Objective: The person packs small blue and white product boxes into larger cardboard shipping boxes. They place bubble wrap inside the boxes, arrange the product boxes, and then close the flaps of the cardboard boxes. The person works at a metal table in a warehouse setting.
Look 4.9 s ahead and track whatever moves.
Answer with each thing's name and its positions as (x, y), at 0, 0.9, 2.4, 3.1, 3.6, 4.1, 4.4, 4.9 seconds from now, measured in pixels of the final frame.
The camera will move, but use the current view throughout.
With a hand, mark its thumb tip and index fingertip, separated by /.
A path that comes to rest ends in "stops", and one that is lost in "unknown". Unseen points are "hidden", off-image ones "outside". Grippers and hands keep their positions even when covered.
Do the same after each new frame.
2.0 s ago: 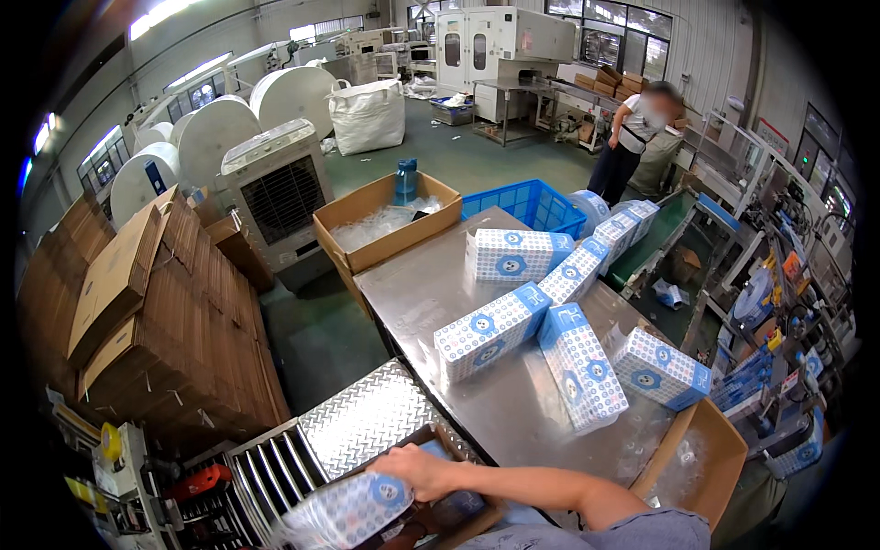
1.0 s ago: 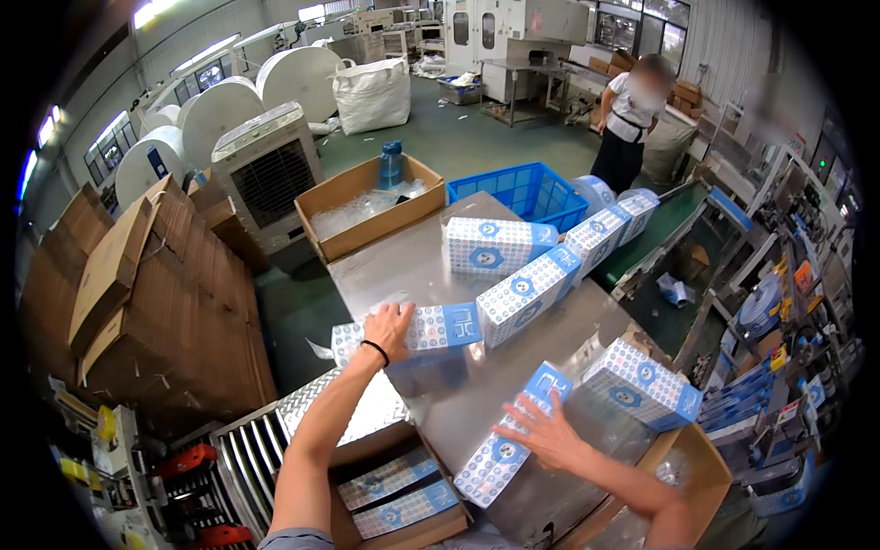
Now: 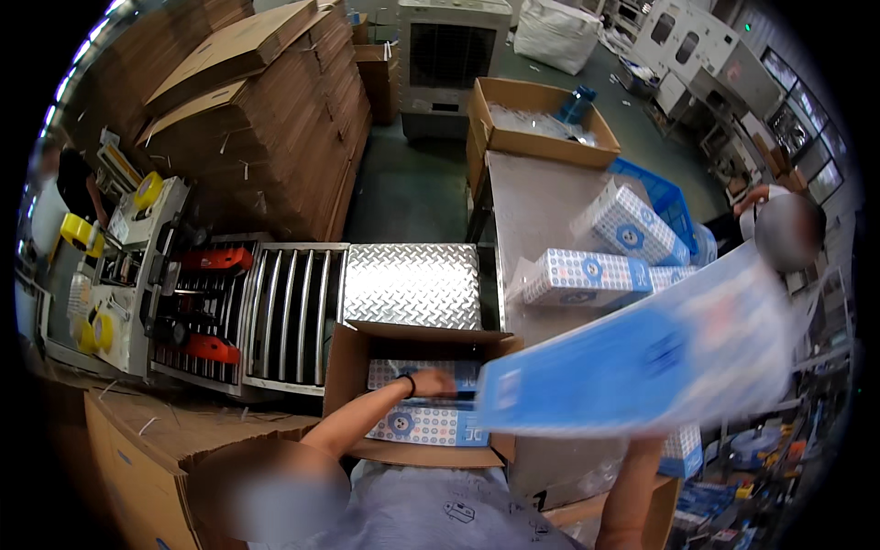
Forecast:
blue and white product pack: (419, 378) (428, 394) (438, 396) (438, 396) (438, 396) (438, 396) hidden hidden
blue and white product pack: (633, 357) (430, 363) (430, 363) (430, 363) (430, 363) (430, 363) hidden hidden
blue and white product pack: (584, 279) (584, 279) (595, 286) (572, 279) (581, 254) (491, 243) (454, 339) (433, 384)
blue and white product pack: (674, 279) (674, 279) (674, 279) (674, 279) (674, 279) (674, 279) (620, 290) (584, 314)
left hand: (448, 400)/(452, 393) (406, 394)/(403, 376) (547, 279)/(556, 243) (542, 286)/(562, 237) (542, 262)/(574, 223) (424, 323)/(424, 277) (368, 360)/(379, 328) (415, 401)/(425, 367)
right hand: (642, 407)/(659, 363) (548, 372)/(549, 366) (631, 433)/(636, 436) (597, 440)/(609, 445) (623, 444)/(625, 445) (495, 355)/(494, 350) (613, 297)/(619, 253) (594, 321)/(617, 281)

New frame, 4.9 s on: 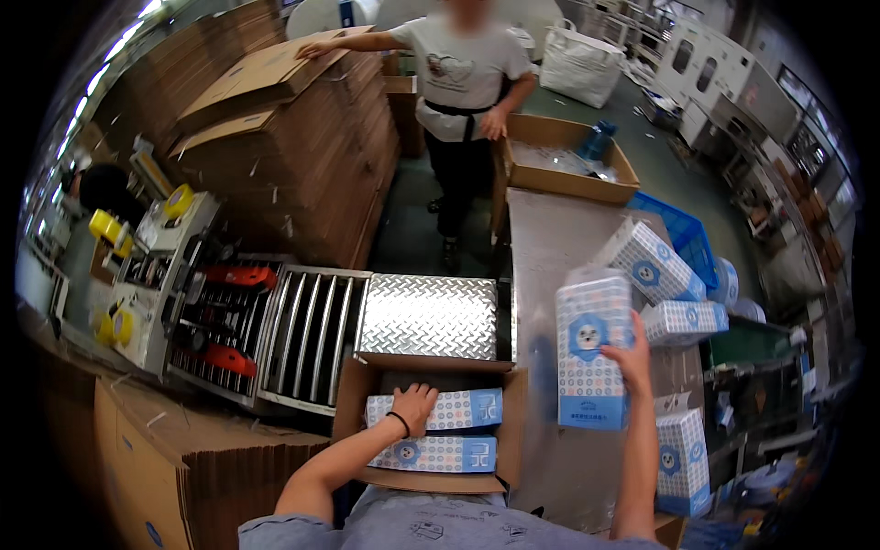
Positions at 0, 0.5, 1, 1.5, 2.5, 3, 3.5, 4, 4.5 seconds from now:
brown cardboard shipping box: (430, 423) (430, 423) (430, 423) (434, 421) (432, 408) (333, 376) (239, 300) (228, 292) (199, 314)
blue and white product pack: (594, 346) (567, 301) (443, 380) (446, 381) hidden hidden hidden hidden hidden
left hand: (421, 425)/(434, 393) (414, 434)/(440, 401) (392, 442)/(423, 417) (442, 440)/(459, 412) (399, 387)/(398, 366) (325, 339)/(334, 324) (261, 303)/(254, 284) (255, 298)/(252, 279) (259, 322)/(277, 312)
right hand: (603, 353)/(628, 313) (581, 380)/(602, 329) (450, 391)/(430, 365) (478, 449)/(473, 426) (510, 411)/(522, 394) (418, 406)/(436, 398) (312, 298)/(326, 286) (304, 296)/(318, 285) (283, 332)/(291, 316)

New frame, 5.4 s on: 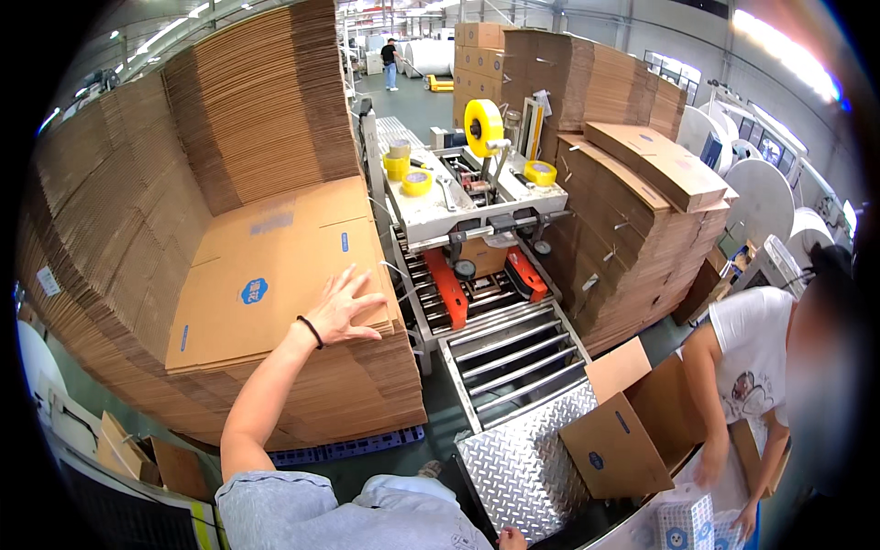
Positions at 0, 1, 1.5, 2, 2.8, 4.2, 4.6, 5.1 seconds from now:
brown cardboard shipping box: (275, 275) (603, 291) (554, 468) (561, 477) (573, 488) (554, 494) (550, 499) (545, 498)
blue and white product pack: hidden hidden hidden (719, 514) (719, 514) (719, 514) (719, 514) (701, 517)
left hand: (378, 340)/(379, 298) (667, 155)/(674, 132) (582, 393)/(554, 358) (509, 452)/(558, 436) (559, 493)/(593, 473) (540, 429)/(546, 426) (532, 421)/(539, 415) (661, 517)/(704, 507)
right hand: (501, 531)/(504, 529) (601, 473)/(621, 467) (582, 511)/(582, 515) (586, 524)/(584, 538) (635, 520)/(617, 508) outside outside (661, 533)/(685, 526)

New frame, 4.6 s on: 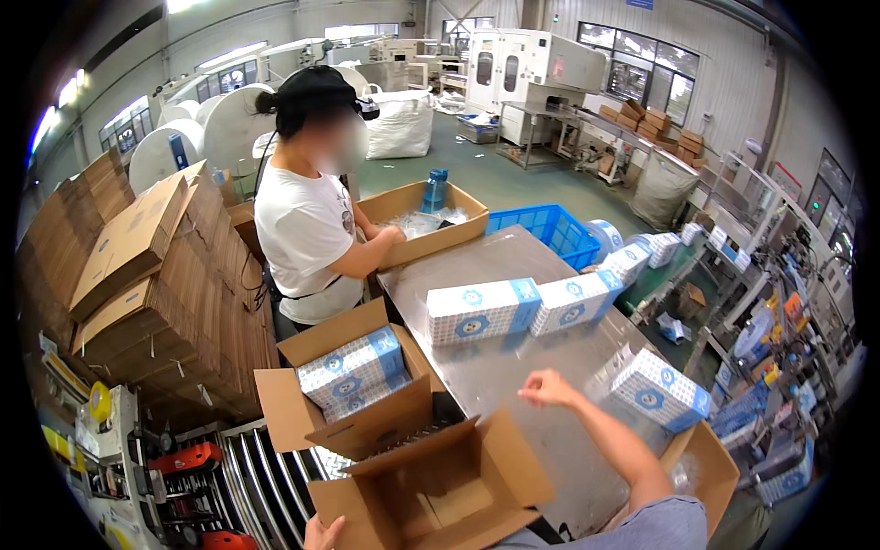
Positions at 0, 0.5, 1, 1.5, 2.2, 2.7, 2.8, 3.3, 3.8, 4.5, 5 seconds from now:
blue and white product pack: (481, 311) (480, 330) (553, 341) (475, 460) (464, 518) (445, 512) (444, 514) (455, 513) stops
blue and white product pack: (575, 300) (575, 300) (539, 336) (573, 372) (434, 498) (436, 490) stops
small clear plastic packet: hidden hidden hidden hidden hidden hidden hidden (633, 472) (619, 456) (626, 453) (458, 487)
left hand: (342, 519)/(337, 507) (468, 387)/(469, 338) (528, 377)/(554, 345) (438, 499)/(417, 466) (451, 532)/(440, 518) (437, 526)/(421, 508) (436, 521)/(422, 508) (440, 495)/(436, 487) (507, 466)/(507, 454) (448, 484)/(448, 481) (438, 511)/(439, 507)
right hand: (518, 398)/(526, 393) (489, 362)/(489, 329) (533, 359)/(527, 322) (597, 382)/(594, 349) (448, 494)/(434, 488) (564, 440)/(558, 437) (628, 446)/(626, 439) (645, 474)/(642, 470) (628, 466)/(631, 461) (626, 450)/(625, 447) (463, 491)/(459, 492)

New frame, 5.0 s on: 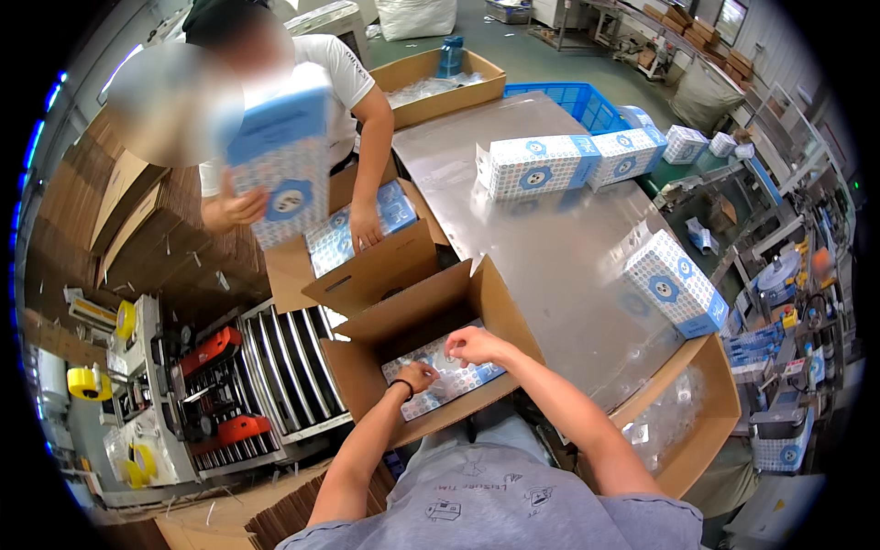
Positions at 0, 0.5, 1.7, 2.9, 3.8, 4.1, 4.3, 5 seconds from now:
blue and white product pack: (539, 165) (539, 165) (473, 142) (465, 410) (461, 390) stops
blue and white product pack: (622, 155) (622, 155) (584, 192) (424, 342) (417, 348) stops
blue and white product pack: (685, 144) (685, 144) (685, 144) (685, 144) (516, 231) (525, 245) (498, 181) (355, 371)
blue and white product pack: hidden hidden (582, 146) (582, 146) (582, 146) (574, 165) (549, 190) (455, 274)
left hand: (433, 379)/(436, 375) (430, 401)/(433, 389) (433, 196)/(431, 143) (444, 391)/(428, 365) (506, 256)/(497, 203) (516, 261)/(538, 225) (480, 211)/(489, 168) (426, 342)/(414, 318)
right hand: (452, 354)/(448, 355) (453, 357)/(444, 348) (544, 216)/(539, 166) (431, 343)/(406, 341) (515, 220)/(505, 204) (556, 187)/(544, 153) (529, 213)/(523, 171) (516, 292)/(495, 227)

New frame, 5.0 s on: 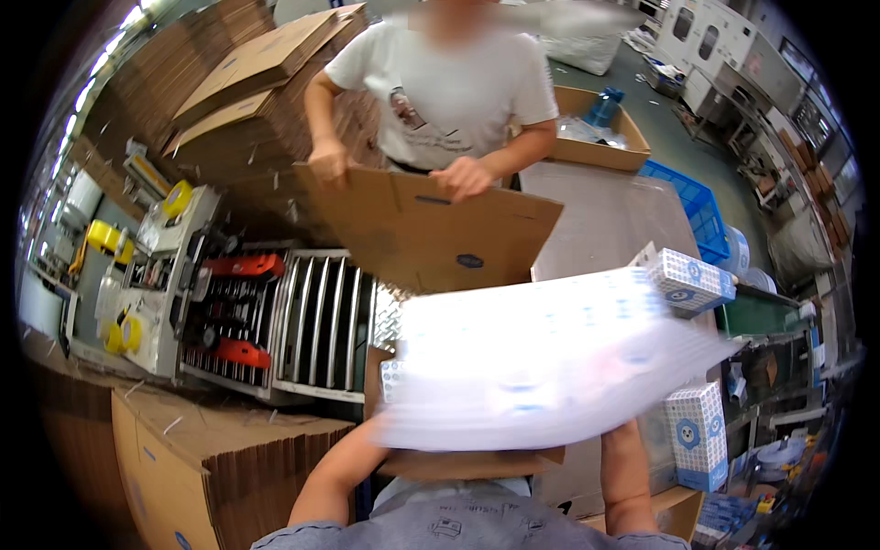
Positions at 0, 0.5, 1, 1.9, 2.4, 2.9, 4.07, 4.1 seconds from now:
brown cardboard shipping box: (461, 456) (461, 456) (461, 456) (460, 414) (457, 401) (432, 409) (231, 283) (228, 284)
blue and white product pack: (392, 381) (438, 410) (460, 403) hidden hidden hidden hidden hidden
blue and white product pack: (550, 364) (574, 367) (467, 365) hidden hidden hidden hidden hidden
left hand: (471, 385)/(472, 358) (468, 410)/(471, 388) (419, 408)/(430, 386) (478, 460)/(497, 435) (446, 416)/(449, 383) (393, 374)/(388, 351) (252, 281)/(243, 265) (249, 280)/(239, 264)
right hand: (589, 404)/(600, 326) (596, 389)/(596, 338) (472, 373)/(459, 354) (520, 412)/(507, 395) (516, 396)/(508, 380) (515, 409)/(527, 398) (296, 281)/(312, 268) (293, 281)/(309, 268)

